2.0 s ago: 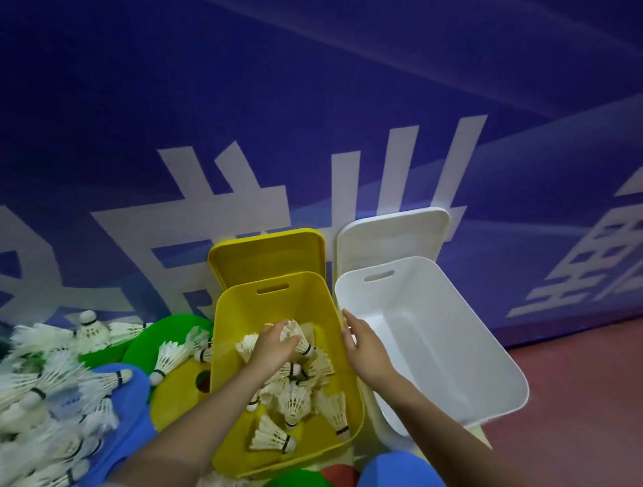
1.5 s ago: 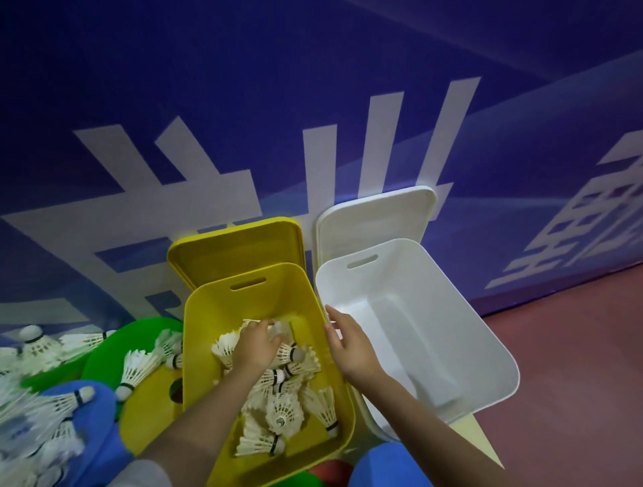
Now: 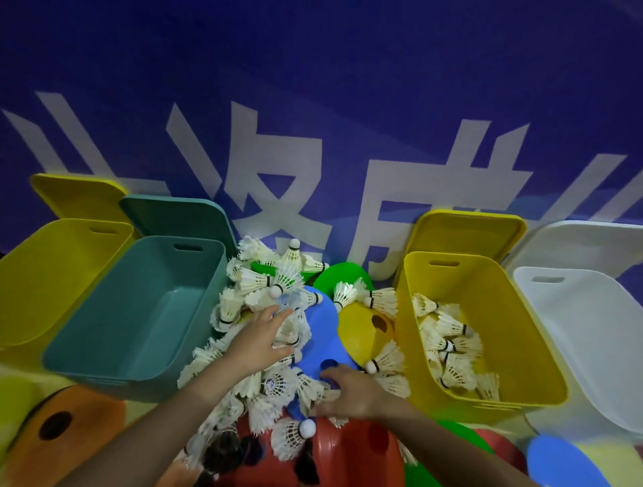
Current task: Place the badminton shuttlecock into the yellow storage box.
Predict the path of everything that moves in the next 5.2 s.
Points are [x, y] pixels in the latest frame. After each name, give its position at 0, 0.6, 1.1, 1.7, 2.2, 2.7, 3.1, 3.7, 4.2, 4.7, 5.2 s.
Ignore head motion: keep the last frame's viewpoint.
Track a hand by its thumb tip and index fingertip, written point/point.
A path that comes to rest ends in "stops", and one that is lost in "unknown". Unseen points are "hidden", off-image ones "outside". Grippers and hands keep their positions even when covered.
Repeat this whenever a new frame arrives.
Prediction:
white shuttlecock: [334, 406] [357, 386] [401, 330] [487, 315] [457, 313] hidden hidden hidden hidden hidden hidden
white shuttlecock: [291, 329] [297, 334] [316, 312] [420, 317] [418, 305] [452, 304] [463, 327] [449, 360] [458, 363] hidden hidden
left hand: [294, 346]/[292, 306] [305, 334]/[306, 304] [326, 317]/[320, 292] [428, 317]/[418, 298] [419, 304]/[408, 286] [455, 304]/[444, 284] [466, 322]/[452, 304] [457, 350]/[444, 334] [474, 322]/[465, 302] [351, 317]/[350, 305] [312, 341]/[300, 313]
right hand: [310, 406]/[319, 371] [347, 378]/[345, 365] [406, 317]/[397, 317] [483, 313]/[490, 308] [459, 314]/[454, 311] [508, 299]/[504, 282] [524, 317]/[523, 300] [525, 309]/[518, 293] [525, 312]/[521, 297] [458, 311]/[444, 303] [373, 357]/[368, 346]

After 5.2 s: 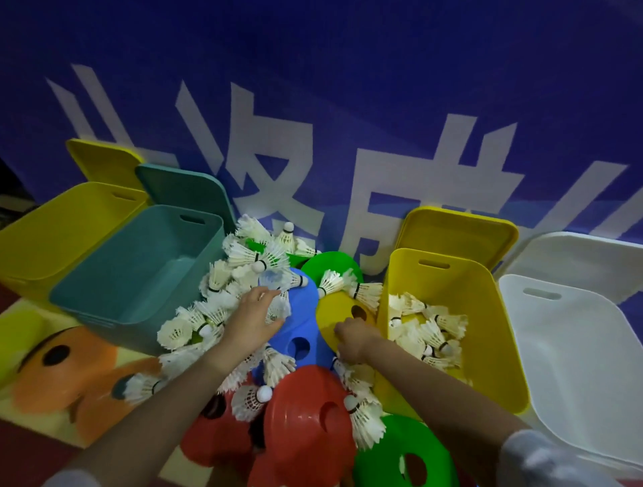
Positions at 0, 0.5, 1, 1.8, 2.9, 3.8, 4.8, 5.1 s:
white shuttlecock: [347, 351] [351, 350] [347, 293] [425, 379] hidden hidden hidden hidden
white shuttlecock: [277, 308] [279, 305] [288, 292] [359, 331] [410, 301] hidden hidden hidden
left hand: [283, 317]/[277, 290] [283, 312]/[288, 292] [295, 293]/[296, 273] [362, 323]/[360, 305] [421, 298]/[410, 295] [373, 290]/[378, 275] [259, 333]/[262, 314] [247, 321]/[259, 315]
right hand: [341, 342]/[341, 332] [353, 352]/[356, 346] [343, 295]/[345, 281] [426, 388]/[419, 369] [510, 325]/[501, 315] [453, 312]/[448, 295] [262, 368]/[282, 339] [270, 366]/[284, 347]

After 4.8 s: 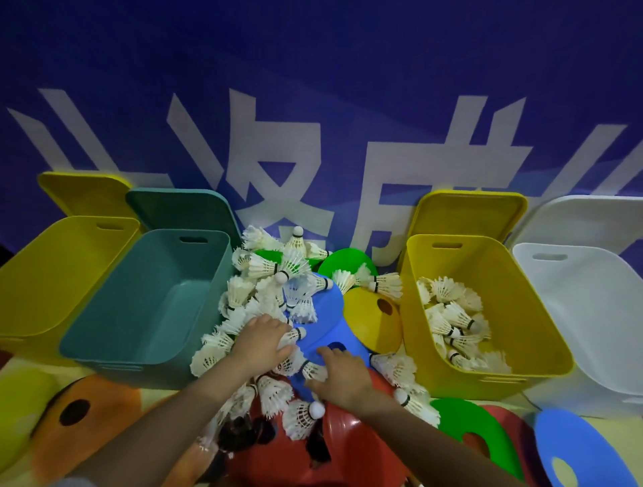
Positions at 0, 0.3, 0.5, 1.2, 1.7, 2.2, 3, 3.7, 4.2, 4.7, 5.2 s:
white shuttlecock: [315, 373] [315, 369] [317, 370] [341, 334] [396, 284] [510, 295] hidden hidden hidden hidden hidden
white shuttlecock: [289, 338] [285, 339] [288, 338] [292, 340] [313, 305] [408, 305] [454, 295] [441, 296] hidden hidden hidden
white shuttlecock: [289, 362] [289, 362] [289, 362] [289, 362] [289, 362] [289, 362] [289, 362] [289, 362] [289, 362] [289, 362] [306, 378]
left hand: [297, 344]/[292, 324] [284, 335]/[289, 326] [292, 342]/[293, 329] [300, 343]/[303, 327] [319, 301]/[323, 291] [416, 293]/[409, 281] [458, 284]/[456, 270] [450, 298]/[444, 289] [470, 264]/[469, 258] [360, 318]/[364, 306] [316, 398]/[320, 353]
right hand: [307, 379]/[318, 346] [314, 376]/[321, 354] [314, 379]/[322, 358] [334, 339]/[339, 331] [384, 286]/[388, 279] [502, 292]/[499, 285] [518, 281]/[516, 264] [535, 292]/[527, 278] [534, 292]/[529, 277] [425, 336]/[411, 326] [411, 414]/[417, 386]

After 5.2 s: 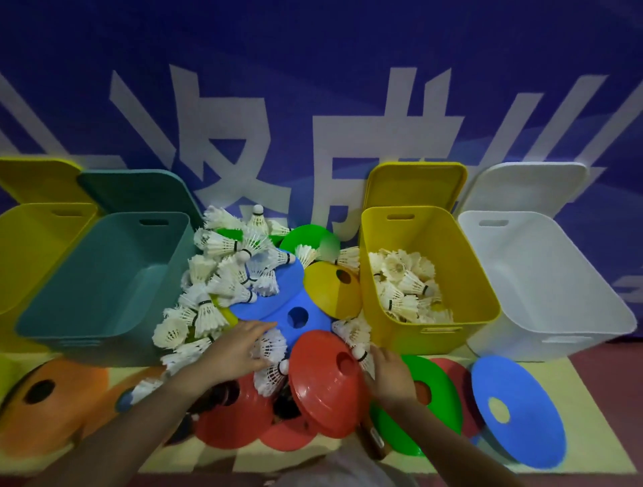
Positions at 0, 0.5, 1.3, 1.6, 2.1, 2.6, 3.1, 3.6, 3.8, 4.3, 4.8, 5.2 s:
white shuttlecock: [365, 360] [367, 347] [432, 267] [430, 291] hidden hidden hidden hidden hidden hidden hidden hidden
white shuttlecock: [270, 346] [273, 322] [342, 264] [350, 261] [397, 277] [390, 320] hidden hidden hidden hidden hidden hidden
white shuttlecock: [278, 258] [278, 258] [278, 258] [278, 258] [278, 258] [278, 258] [278, 258] [278, 258] [278, 258] [275, 256] [294, 247] [332, 234]
white shuttlecock: [252, 242] [252, 242] [252, 242] [252, 242] [252, 242] [252, 242] [252, 242] [252, 242] [252, 242] [252, 244] [264, 246] [266, 223]
left hand: [273, 359]/[277, 319] [276, 334]/[278, 303] [352, 265]/[340, 236] [362, 258]/[349, 231] [419, 267]/[405, 249] [410, 309]/[393, 295] [425, 292]/[416, 274] [315, 263]/[314, 253] [258, 281]/[257, 268] [241, 247]/[239, 223] [257, 247]/[258, 222] [252, 222]/[255, 202]
right hand: [362, 368]/[370, 345] [354, 354]/[367, 335] [427, 269]/[435, 260] [430, 304]/[428, 294] [461, 255]/[470, 244] [472, 254]/[470, 242] [473, 255]/[471, 243] [386, 255]/[382, 241] [324, 264]/[320, 252] [270, 265]/[275, 244] [281, 248]/[301, 242] [322, 232]/[328, 238]

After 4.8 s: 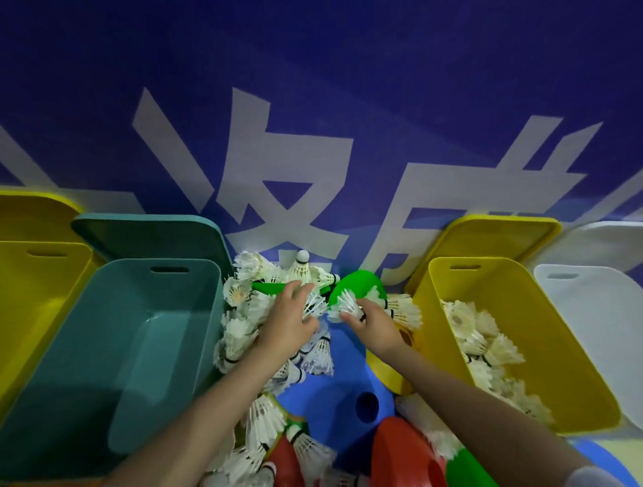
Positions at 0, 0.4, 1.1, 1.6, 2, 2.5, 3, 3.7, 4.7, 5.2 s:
white shuttlecock: [349, 305] [414, 304] [484, 325] [445, 330] hidden hidden hidden hidden hidden hidden
white shuttlecock: [312, 304] [334, 291] [438, 329] [433, 338] [479, 332] [452, 362] hidden hidden hidden hidden
white shuttlecock: [320, 355] [320, 355] [320, 355] [320, 355] [320, 355] [320, 355] [320, 355] [320, 355] [316, 343] [352, 324]
white shuttlecock: hidden hidden hidden hidden hidden hidden hidden hidden [276, 360] [281, 340]
left hand: [312, 312]/[310, 278] [326, 298]/[329, 270] [471, 337]/[435, 309] [467, 344]/[426, 322] [513, 343]/[483, 307] [481, 371]/[455, 351] [503, 339]/[493, 320] [344, 429]/[332, 407] [282, 377]/[283, 330] [288, 347]/[277, 308]
right hand: [340, 312]/[357, 298] [411, 309]/[408, 308] [491, 332]/[493, 327] [450, 340]/[456, 326] [546, 302]/[553, 273] [556, 316]/[542, 307] [563, 318]/[556, 306] [421, 364]/[405, 347] [307, 350]/[326, 329] [341, 333]/[350, 310]

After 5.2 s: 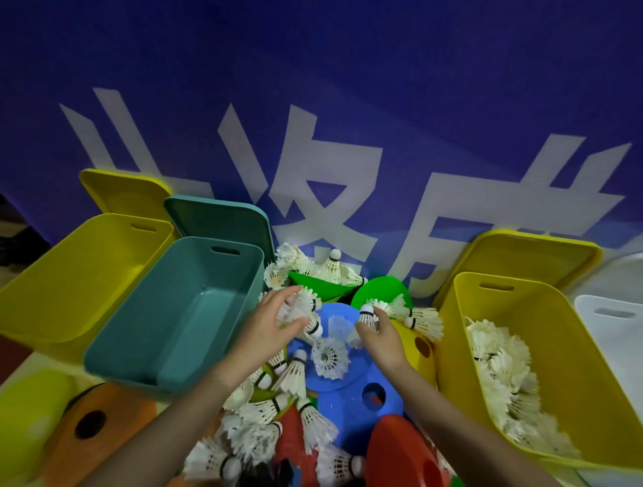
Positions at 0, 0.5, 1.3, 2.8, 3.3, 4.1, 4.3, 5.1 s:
white shuttlecock: [370, 317] [538, 347] hidden hidden hidden hidden hidden hidden
white shuttlecock: [301, 310] [413, 339] [514, 378] hidden hidden hidden hidden hidden
white shuttlecock: hidden hidden hidden hidden hidden [345, 347] [347, 353] [588, 361]
white shuttlecock: hidden hidden hidden hidden hidden [327, 385] [329, 384] [462, 368]
left hand: [306, 318]/[302, 284] [418, 336]/[416, 315] [523, 376]/[518, 348] [458, 333]/[461, 317] [338, 352]/[330, 331] [333, 382]/[322, 358] [334, 382]/[328, 354] [467, 369]/[459, 355]
right hand: [358, 322]/[370, 305] [537, 342]/[537, 332] [573, 379]/[551, 356] [574, 348]/[561, 330] [394, 352]/[385, 335] [342, 359]/[344, 325] [346, 364]/[345, 338] [600, 364]/[597, 350]

